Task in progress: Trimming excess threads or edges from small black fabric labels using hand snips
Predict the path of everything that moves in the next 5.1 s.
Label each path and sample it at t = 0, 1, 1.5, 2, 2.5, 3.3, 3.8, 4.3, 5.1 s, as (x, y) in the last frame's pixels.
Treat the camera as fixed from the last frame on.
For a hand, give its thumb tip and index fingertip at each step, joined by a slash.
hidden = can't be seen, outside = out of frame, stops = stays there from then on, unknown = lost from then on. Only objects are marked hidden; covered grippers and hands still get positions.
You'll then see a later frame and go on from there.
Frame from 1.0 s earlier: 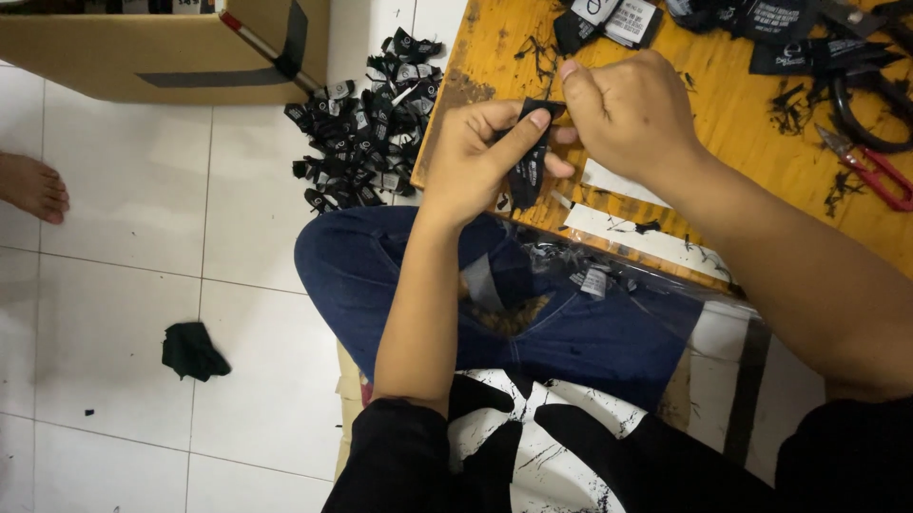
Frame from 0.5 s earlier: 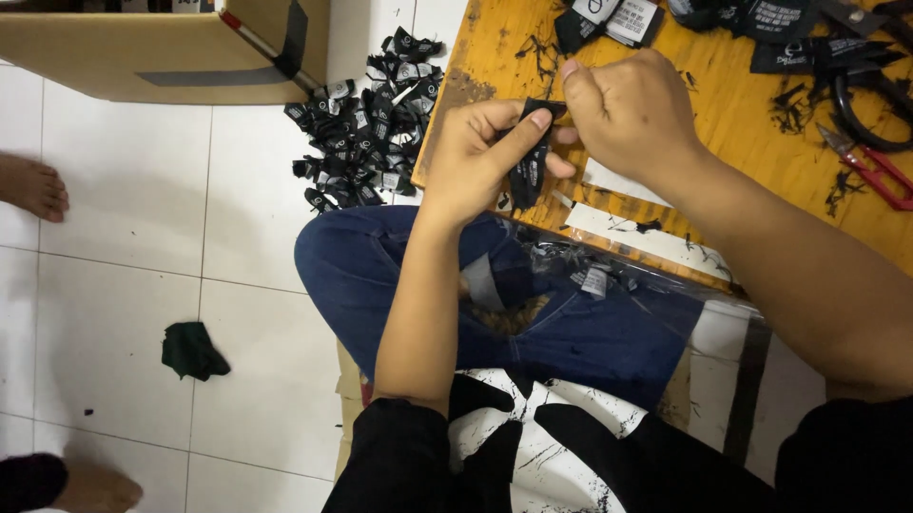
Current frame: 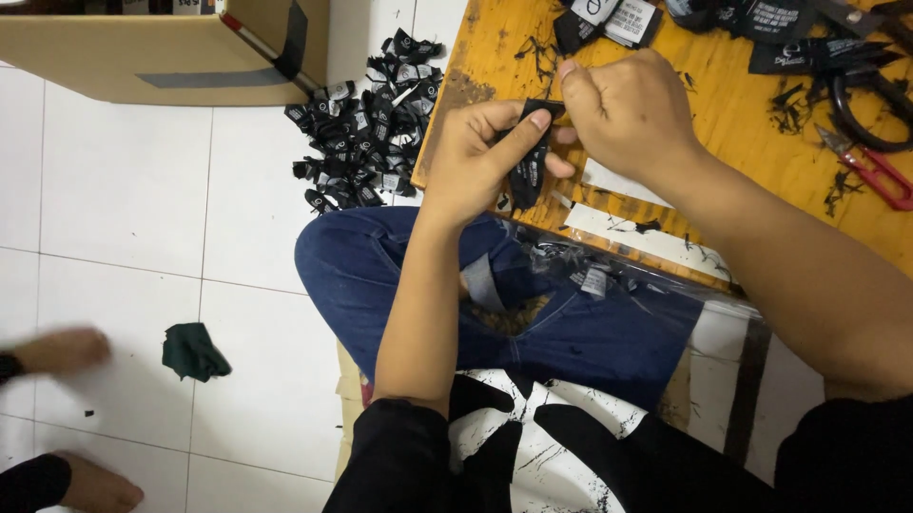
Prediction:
bundle of black fabric labels: (531, 150) (531, 150) (531, 151) (532, 136) (515, 118) (527, 106) (555, 62) (542, 67) (529, 49)
small dark thread snips: (559, 94) (558, 95) (559, 95) (602, 43) (597, 106) (607, 65) (648, 34) (647, 19) (577, 58)
left hand: (549, 119)/(568, 133) (553, 121)/(568, 137) (552, 120)/(572, 134) (548, 122)/(564, 95) (493, 93)/(520, 64) (516, 94)/(499, 47) (560, 45)/(557, 19) (570, 66)/(572, 52) (544, 42)/(547, 28)
right hand: (567, 63)/(603, 140) (566, 64)/(599, 140) (569, 62)/(594, 139) (597, 60)/(579, 87) (523, 127)/(522, 110) (539, 100)/(550, 73) (584, 67)/(590, 55) (590, 34)/(581, 47) (592, 17)/(610, 95)

